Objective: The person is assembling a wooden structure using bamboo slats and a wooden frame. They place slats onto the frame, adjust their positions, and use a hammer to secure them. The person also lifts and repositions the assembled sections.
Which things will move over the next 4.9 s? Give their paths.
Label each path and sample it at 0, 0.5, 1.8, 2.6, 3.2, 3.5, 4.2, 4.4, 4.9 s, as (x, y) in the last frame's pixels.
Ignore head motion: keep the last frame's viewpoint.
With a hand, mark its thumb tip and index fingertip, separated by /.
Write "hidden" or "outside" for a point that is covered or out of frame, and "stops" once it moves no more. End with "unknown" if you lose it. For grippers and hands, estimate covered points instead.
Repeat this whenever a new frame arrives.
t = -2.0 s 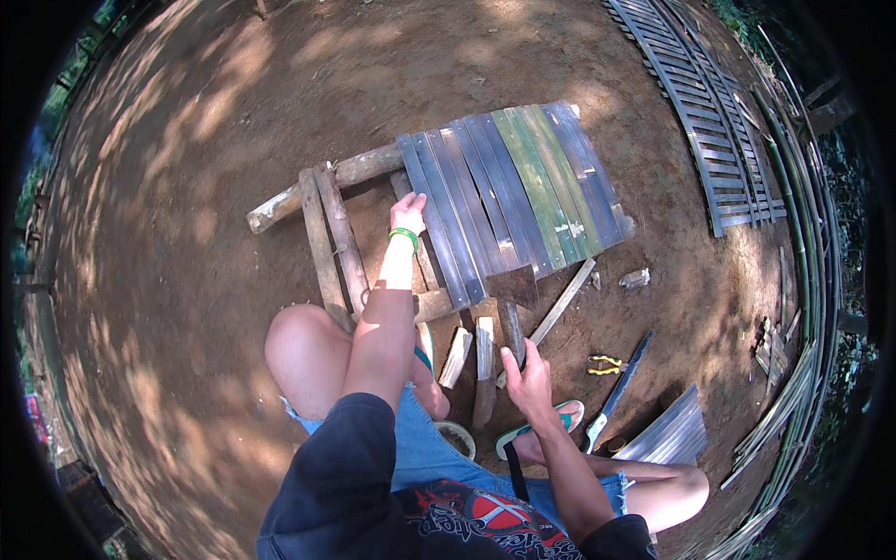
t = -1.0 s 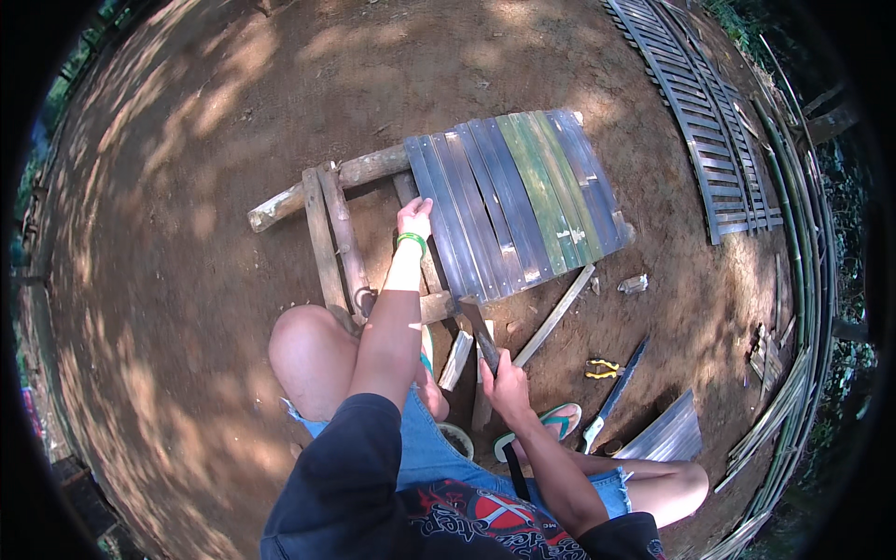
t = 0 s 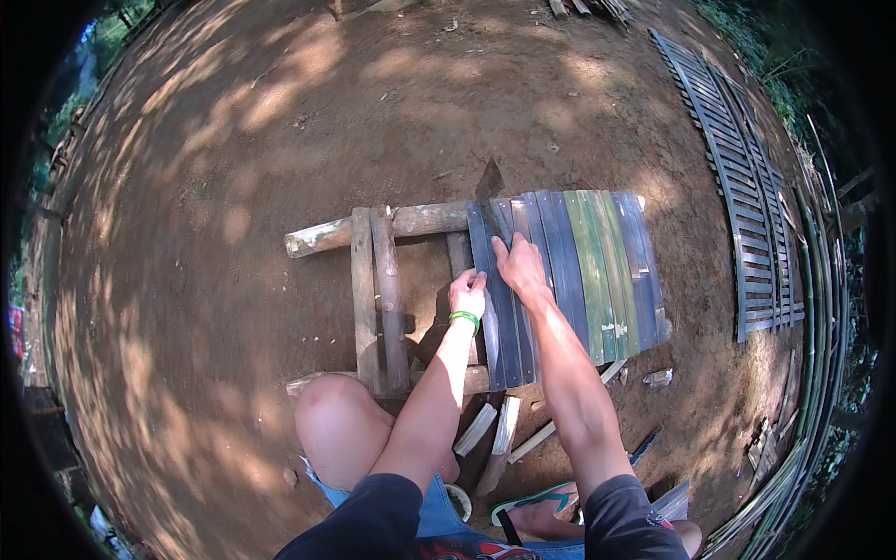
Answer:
hatchet with wooden handle: (496, 214) (494, 225) (602, 281) (556, 191) (525, 203) (566, 214) (587, 213) (610, 185) (614, 209)
left hand: (484, 272)/(480, 268) (482, 270)/(477, 268) (533, 320)/(522, 280) stops
right hand: (500, 238)/(517, 242) (495, 251)/(512, 257) (593, 317)/(598, 314) (557, 221)/(568, 227) (535, 232)/(551, 237) (565, 233)/(577, 239) (588, 230)/(599, 239) (598, 216)/(609, 226) (612, 226)/(619, 240)

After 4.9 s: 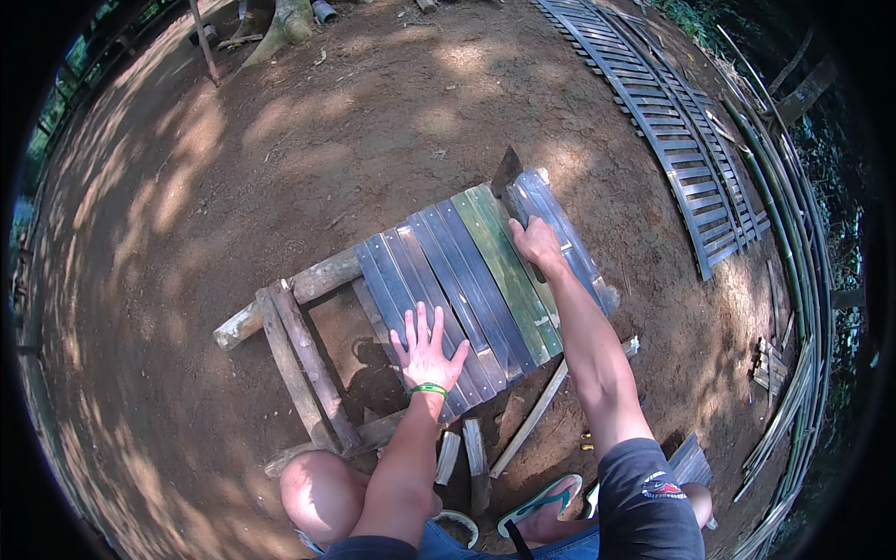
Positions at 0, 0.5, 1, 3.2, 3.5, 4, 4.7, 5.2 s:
hatchet with wooden handle: (514, 199) (527, 176) (550, 177) (545, 382) (566, 402) (585, 414) stops
right hand: (516, 218)/(530, 228) (525, 203)/(539, 211) (550, 199)/(559, 212) (535, 415)/(546, 412) (554, 424)/(562, 427) (541, 396)/(546, 390) (521, 366)/(516, 375) (512, 434)/(521, 434)

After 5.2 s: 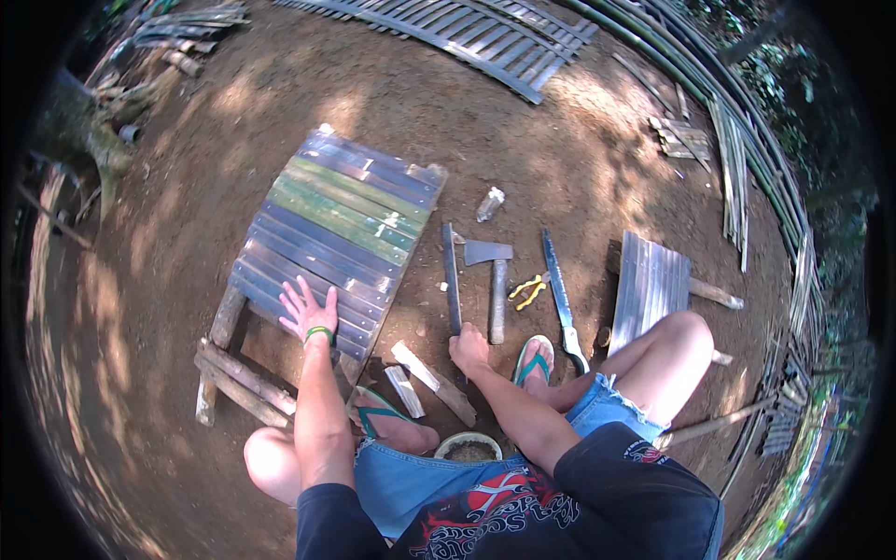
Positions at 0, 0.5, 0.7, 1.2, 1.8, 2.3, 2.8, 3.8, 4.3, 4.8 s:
single bamboo slat: (454, 291) (492, 282) (433, 254) (359, 299) (362, 307) (387, 312) (426, 396) (227, 398) (244, 396) (241, 392)
small slatted panel with two log legs: (655, 288) (655, 288) (655, 288) (645, 305) (663, 296) (657, 248) (666, 148) (305, 287) (305, 309) (292, 315)
left hand: (338, 290)/(301, 275) (379, 245)/(391, 251) (344, 230)/(361, 230) (294, 276)/(309, 283) (314, 293)/(324, 303) (334, 276)/(342, 288) (379, 235)/(379, 247) (228, 355)/(236, 360) (247, 365)/(258, 368) (257, 353)/(257, 362)
right hand: (455, 338)/(466, 333) (409, 298)/(408, 285) (445, 278)/(446, 269) (646, 347)/(641, 359) (672, 334)/(668, 331) (668, 289)/(676, 287) (699, 184)/(693, 185) (338, 347)/(345, 318) (380, 335)/(394, 328) (405, 289)/(410, 278)

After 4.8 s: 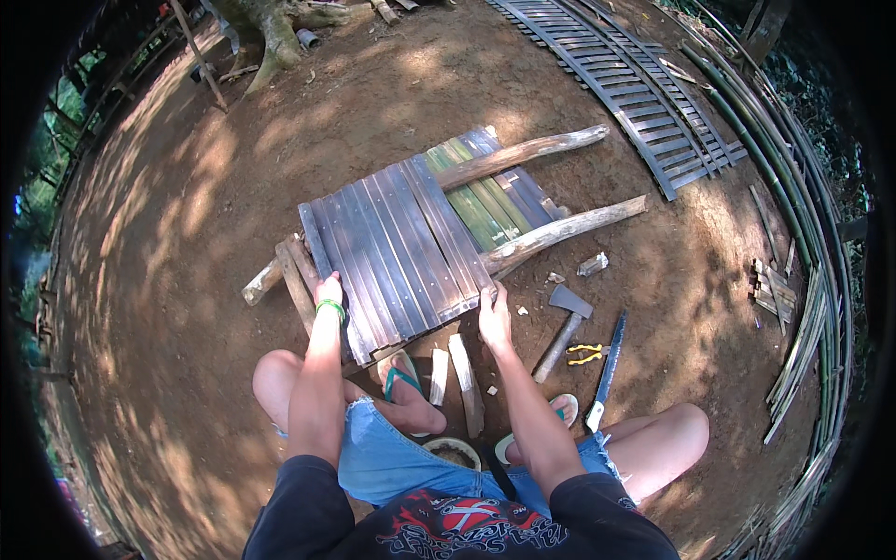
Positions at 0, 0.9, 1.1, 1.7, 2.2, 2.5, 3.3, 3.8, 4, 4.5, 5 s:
single bamboo slat: (328, 280) (500, 218) (500, 223) (496, 230) (500, 237) (507, 231) (553, 219) (632, 326) (604, 265) (598, 239) (719, 381)
small slatted panel with two log legs: (403, 255) (419, 249) (419, 249) (419, 249) (419, 249) (419, 249) (419, 249) (421, 251) (422, 246) (432, 240) (634, 272)
left hand: (352, 265)/(344, 273) (498, 222)/(496, 226) (483, 238)/(465, 214) (487, 255)/(467, 222) unknown
right hand: (507, 289)/(514, 284) (516, 265)/(509, 259) (524, 265)/(519, 261) (523, 269)/(520, 265) (528, 272)/(520, 272) (534, 270)/(520, 272) (558, 277)/(556, 284) (610, 341)/(623, 351) (572, 297)/(565, 305) (566, 255)/(552, 245) (701, 368)/(697, 351)

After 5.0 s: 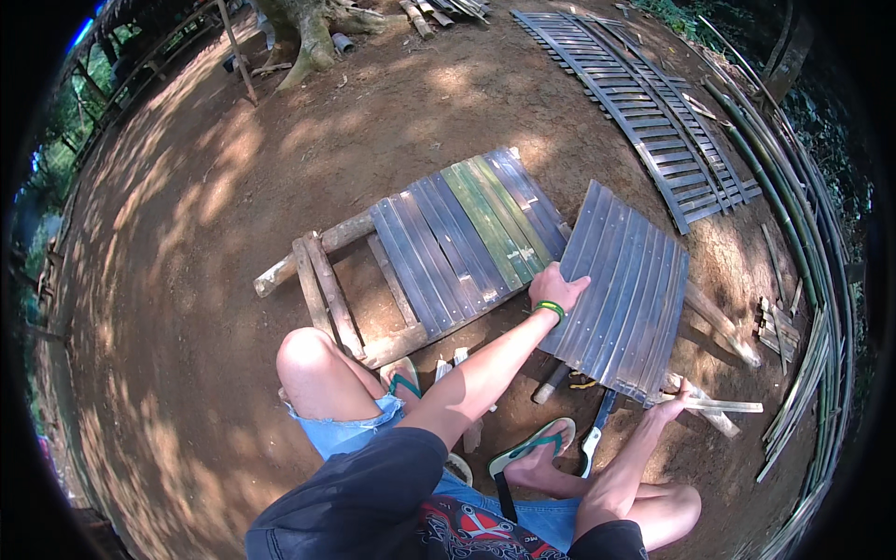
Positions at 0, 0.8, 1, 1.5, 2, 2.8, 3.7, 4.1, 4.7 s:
hatchet with wooden handle: (554, 381) (554, 381) (554, 381) (554, 381) (554, 381) (554, 381) (554, 381) (554, 381) (574, 349)
single bamboo slat: (707, 405) (709, 433) (728, 341) (405, 257) (393, 272) (397, 272) (397, 277) stops
small slatted panel with two log legs: (626, 297) (653, 333) stops
left hand: (585, 281)/(558, 275) (557, 269)/(554, 229) (436, 214)/(421, 190) (400, 264)/(397, 257) (397, 275)/(393, 269) (398, 272)/(393, 268) (399, 270)/(395, 268) (399, 271)/(393, 269) (396, 278)/(390, 276)
right hand: (689, 392)/(685, 375) (698, 415)/(693, 415) (694, 354)/(685, 363) (424, 315)/(435, 295) (417, 331)/(425, 307) (420, 336)/(430, 313) (433, 342)/(429, 344) (446, 343)/(452, 342) (558, 370)/(584, 366)

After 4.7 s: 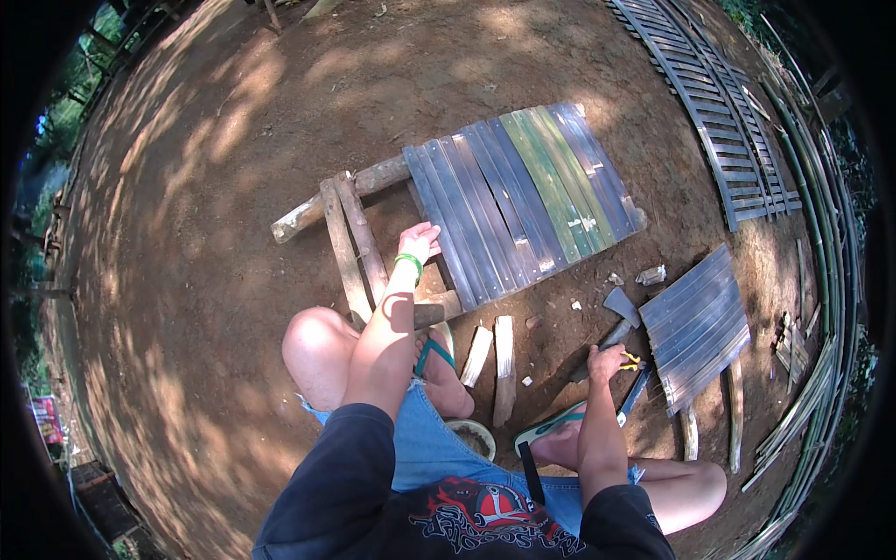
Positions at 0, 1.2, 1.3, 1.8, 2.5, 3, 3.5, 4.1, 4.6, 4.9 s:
hatchet with wooden handle: (616, 329) (603, 314) (579, 320) (501, 320) (479, 326) (492, 332) (504, 329) (530, 334) (536, 336) (523, 337)
single bamboo slat: (438, 230) (437, 232) (437, 229) (443, 230) (441, 222) (442, 225) (432, 225) (470, 211) (427, 227) (405, 228)
left hand: (438, 227)/(428, 223) (437, 226)/(429, 223) (439, 226)/(430, 222) (440, 226)/(432, 222) (441, 226)/(431, 224) (445, 228)/(435, 224) (443, 234)/(440, 230) (470, 230)/(474, 237) (432, 230)/(441, 238) (412, 217)/(420, 227)
right hand: (593, 346)/(619, 346) (587, 336)/(588, 344) (568, 335)/(572, 337) (495, 335)/(502, 325) (480, 339)/(495, 338) (486, 343)/(496, 340) (499, 339)/(506, 339) (517, 340)/(519, 345) stops

